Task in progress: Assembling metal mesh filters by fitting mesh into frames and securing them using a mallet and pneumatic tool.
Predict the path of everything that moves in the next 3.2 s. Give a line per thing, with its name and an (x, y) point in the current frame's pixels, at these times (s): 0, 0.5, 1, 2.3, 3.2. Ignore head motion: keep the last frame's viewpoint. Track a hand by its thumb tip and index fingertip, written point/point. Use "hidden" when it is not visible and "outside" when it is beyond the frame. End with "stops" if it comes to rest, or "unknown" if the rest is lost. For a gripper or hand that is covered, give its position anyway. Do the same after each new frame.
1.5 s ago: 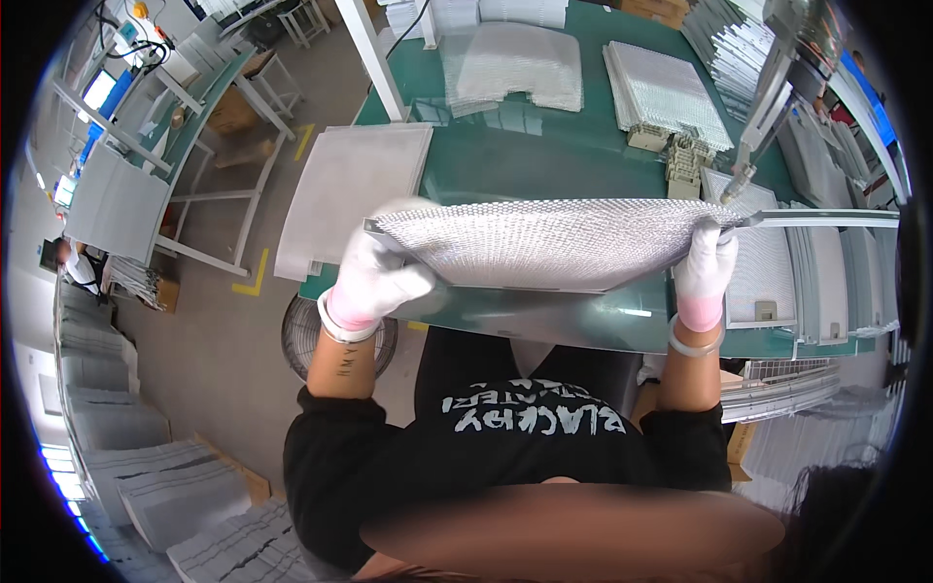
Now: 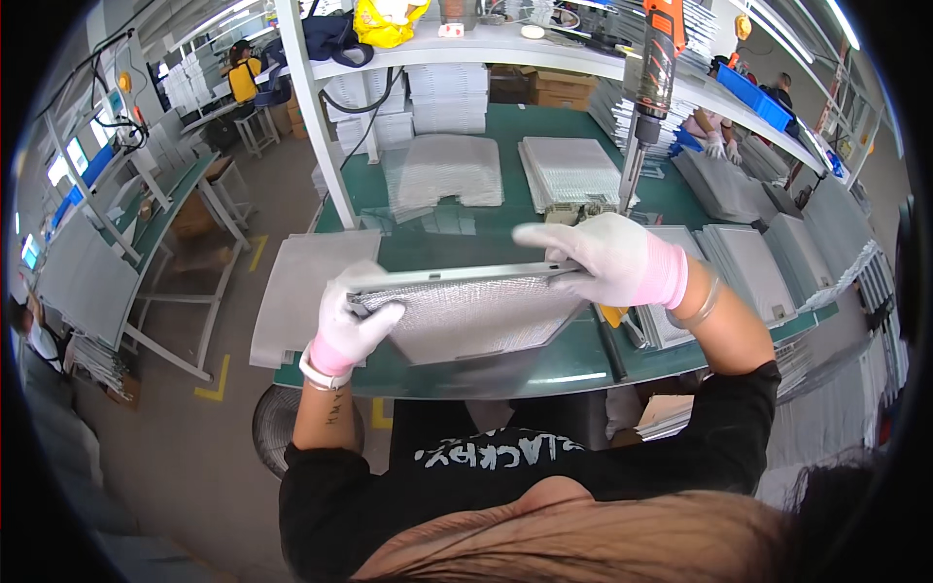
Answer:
metal mesh filter with aluminum frame: (469, 310) (469, 304) (461, 295) (465, 268) (476, 272)
mallet with black grip: (608, 341) (608, 341) (608, 341) (755, 253) (599, 321)
left hand: (395, 299)/(394, 287) (404, 272)/(343, 254) (375, 261)/(356, 239) (594, 290)/(588, 256) (567, 288)/(551, 274)
right hand: (567, 281)/(530, 248) (529, 274)/(479, 249) (527, 258)/(470, 236) (739, 311)/(752, 259) (611, 356)/(610, 325)

